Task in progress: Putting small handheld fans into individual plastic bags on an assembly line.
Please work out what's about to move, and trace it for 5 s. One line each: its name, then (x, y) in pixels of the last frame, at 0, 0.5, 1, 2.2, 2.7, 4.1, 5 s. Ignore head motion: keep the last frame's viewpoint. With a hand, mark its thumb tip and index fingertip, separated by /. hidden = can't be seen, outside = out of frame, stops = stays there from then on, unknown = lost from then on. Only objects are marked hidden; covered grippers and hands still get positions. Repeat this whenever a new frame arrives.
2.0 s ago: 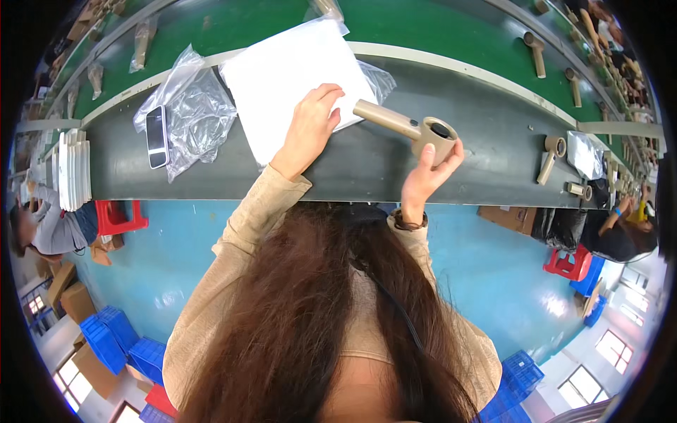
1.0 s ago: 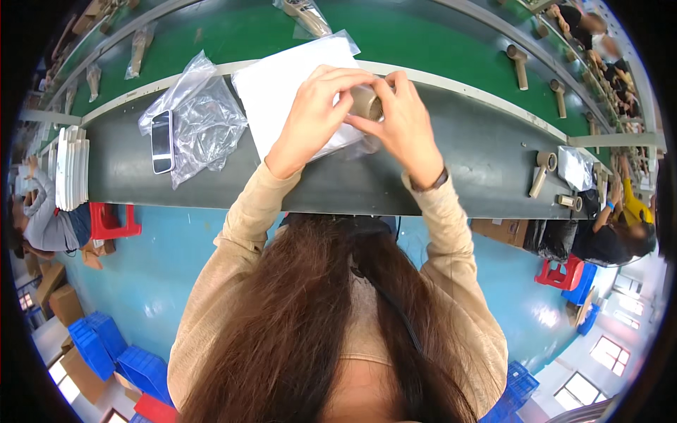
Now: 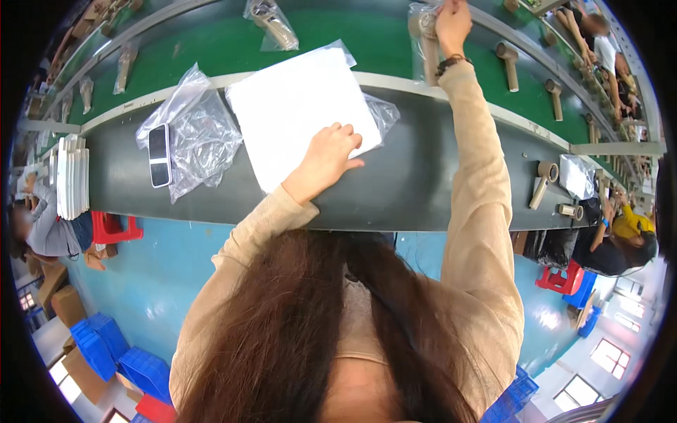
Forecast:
beige handheld fan: (425, 42) (231, 51) stops
beige handheld fan: (509, 65) (509, 65) (503, 52) (398, 165) (394, 154) (361, 150) (362, 117)
clear plastic bag: (425, 48) (235, 53) stops
clear plastic bag: hidden hidden hidden (348, 150) (341, 150) (363, 163) (359, 121)
left hand: (357, 160)/(355, 146) (344, 155)/(343, 153) (348, 154)/(348, 149) (355, 126)/(354, 122) (353, 115)/(360, 113) (370, 80)/(372, 80) (373, 58)/(377, 56)
right hand: outside/(446, 1) (480, 27)/(483, 19) (500, 45)/(505, 42) (384, 174)/(428, 155) (381, 161)/(430, 149) (388, 131)/(391, 132) (371, 109)/(385, 67)

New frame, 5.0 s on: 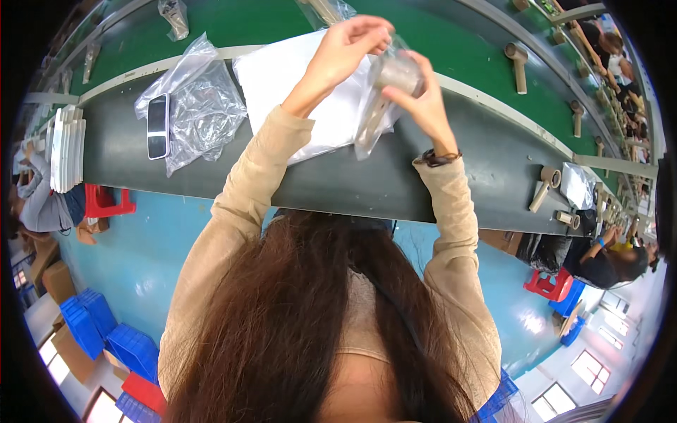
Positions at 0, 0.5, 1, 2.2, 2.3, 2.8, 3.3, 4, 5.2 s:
beige handheld fan: (386, 95) (438, 22) (381, 23) stops
beige handheld fan: (517, 67) (517, 67) (502, 52) (460, 104) (445, 125) (420, 148) (417, 155) (418, 140) (369, 96)
clear plastic bag: (381, 100) (436, 27) (384, 28) stops
clear plastic bag: hidden hidden hidden hidden hidden hidden (365, 132) (380, 136) (371, 92)
left hand: (393, 40)/(396, 39) (360, 132)/(360, 123) (348, 134)/(345, 127) (357, 108)/(355, 105) (359, 107)/(357, 104) (359, 116)/(359, 112) (366, 113)/(362, 110) (380, 111)/(384, 115) (344, 44)/(344, 38)
right hand: (384, 92)/(402, 52) (419, 10)/outside (495, 38)/(508, 32) (493, 82)/(483, 75) (470, 120)/(473, 109) (436, 158)/(448, 156) (413, 158)/(440, 161) (396, 141)/(438, 135) (375, 45)/(371, 49)

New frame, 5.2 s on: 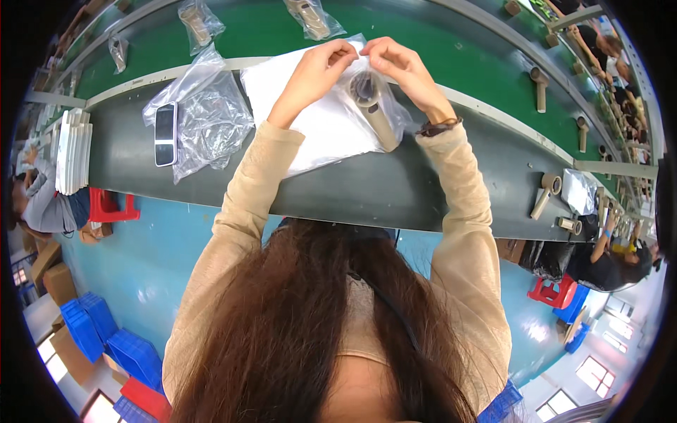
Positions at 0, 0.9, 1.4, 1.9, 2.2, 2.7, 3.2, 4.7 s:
beige handheld fan: (372, 108) (313, 9) stops
beige handheld fan: (540, 88) (540, 88) (522, 88) (501, 90) (448, 142) (426, 170) (437, 165) (377, 104)
clear plastic bag: (374, 104) (310, 13) stops
left hand: (347, 56)/(347, 51) (356, 138)/(356, 135) (350, 132)/(355, 123) (358, 125)/(361, 116) (355, 122)/(359, 112) (351, 126)/(355, 116) (351, 137)/(360, 115) (360, 74)/(360, 69)
right hand: (377, 57)/(373, 61) (486, 33)/(494, 28) (522, 69)/(524, 62) (516, 94)/(531, 83) (464, 155)/(481, 152) (441, 182)/(455, 177) (444, 179)/(467, 180) (376, 114)/(371, 73)

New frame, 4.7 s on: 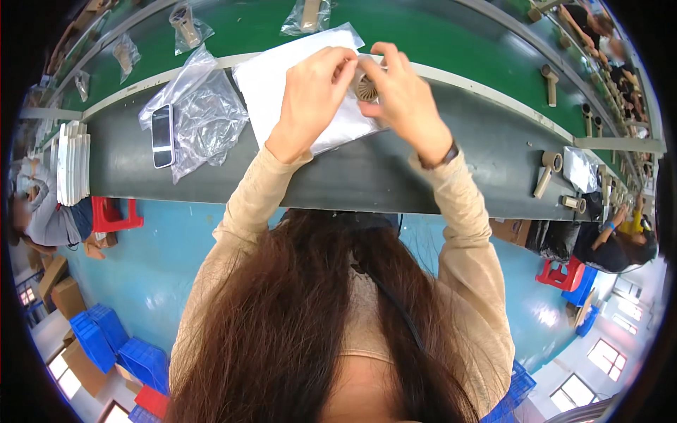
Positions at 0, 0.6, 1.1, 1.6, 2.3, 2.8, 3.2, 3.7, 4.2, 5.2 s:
beige handheld fan: (367, 87) (384, 81) (424, 19) (387, 14) stops
beige handheld fan: (550, 85) (550, 85) (550, 85) (538, 75) (521, 63) (406, 134) (410, 130) (412, 133) (424, 140) (437, 147)
clear plastic bag: (358, 100) (383, 78) (423, 20) (387, 17) stops
left hand: (348, 60)/(348, 55) (354, 52)/(347, 41) (356, 131)/(356, 126) (343, 130)/(337, 126) (355, 114)/(352, 110) (364, 108)/(365, 104) (353, 93)/(359, 94) (354, 98)/(358, 99) (334, 91)/(339, 90) (342, 111)/(349, 93)
right hand: (369, 99)/(360, 59) (405, 34)/(398, 42) outside (520, 56)/(529, 51) (532, 74)/(543, 70) (408, 152)/(439, 144) (421, 150)/(439, 142) (413, 154)/(440, 145) (429, 166)/(456, 157) (459, 173)/(469, 159)

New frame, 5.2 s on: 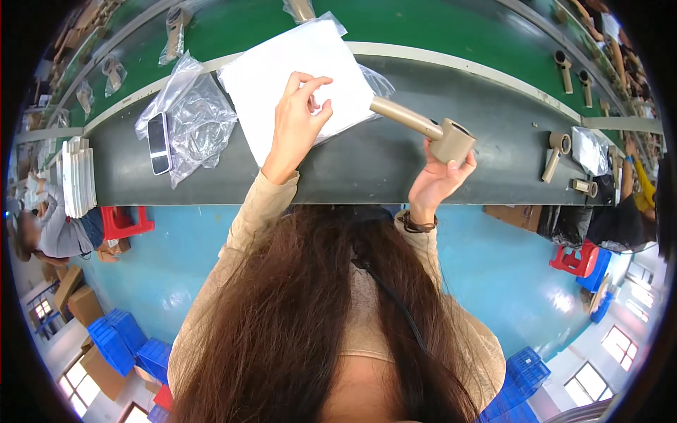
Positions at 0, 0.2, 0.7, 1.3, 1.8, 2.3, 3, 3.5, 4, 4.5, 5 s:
beige handheld fan: (432, 132) (422, 126) (401, 123) (370, 109) (361, 108) (437, 21) (397, 3) stops
beige handheld fan: (564, 70) (564, 70) (564, 70) (564, 70) (564, 70) (564, 70) (564, 70) (495, 84) (412, 110) (345, 122) (265, 101)
clear plastic bag: hidden hidden hidden (360, 103) (359, 103) (433, 25) (403, 9) stops
clear plastic bag: hidden hidden hidden hidden hidden hidden hidden hidden hidden (347, 114) (340, 99)
left hand: (327, 102)/(333, 83) (330, 114)/(331, 78) (356, 124)/(376, 84) (346, 88)/(360, 60) (331, 66)/(333, 49) (356, 122)/(352, 110) (337, 116)/(333, 110) (345, 112)/(343, 101) (343, 99)/(341, 90) (355, 101)/(356, 86) (337, 66)/(334, 49)
right hand: (457, 159)/(468, 143) (444, 154)/(460, 135) (395, 149)/(442, 130) (365, 129)/(368, 87) (375, 90)/(374, 85) outside (509, 21)/(512, 13) (524, 37)/(537, 29) (453, 132)/(464, 108) (375, 127)/(412, 99) (345, 112)/(353, 70)

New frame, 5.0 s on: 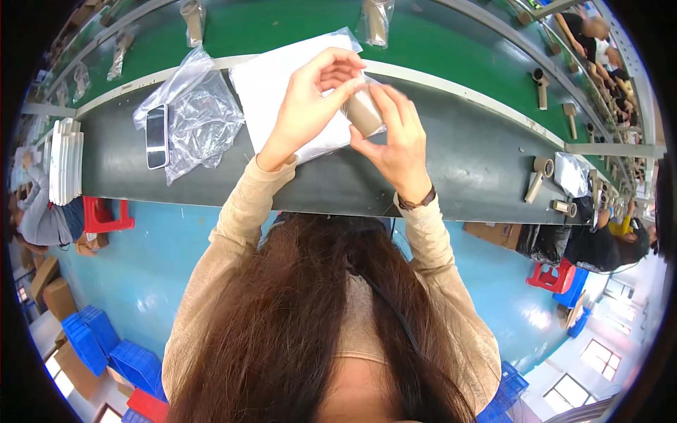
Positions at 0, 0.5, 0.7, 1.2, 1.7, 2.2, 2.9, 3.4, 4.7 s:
beige handheld fan: (363, 110) (366, 83) (362, 81) (351, 89) (356, 105) (359, 107) (383, 96) (413, 29) (380, 24)
beige handheld fan: (541, 87) (541, 87) (541, 87) (541, 87) (541, 87) (541, 87) (541, 87) (541, 87) (421, 126)
clear plastic bag: (358, 114) (371, 90) (370, 89) (367, 97) (363, 114) (366, 111) (379, 97) (408, 31) (376, 26)
left hand: (361, 82)/(360, 67) (332, 43)/(332, 38) (326, 43)/(325, 38) (321, 52)/(318, 45) (344, 61)/(344, 51) (344, 77)/(344, 66) (345, 55)/(340, 43) (352, 134)/(349, 134) (346, 133)/(358, 108)
right hand: (358, 127)/(374, 89) (360, 89)/(368, 55) (364, 88)/(375, 54) (357, 96)/(365, 79) (360, 98)/(358, 93) (364, 87)/(364, 87) (402, 49)/(394, 54) outside/(437, 1) (438, 128)/(450, 113)

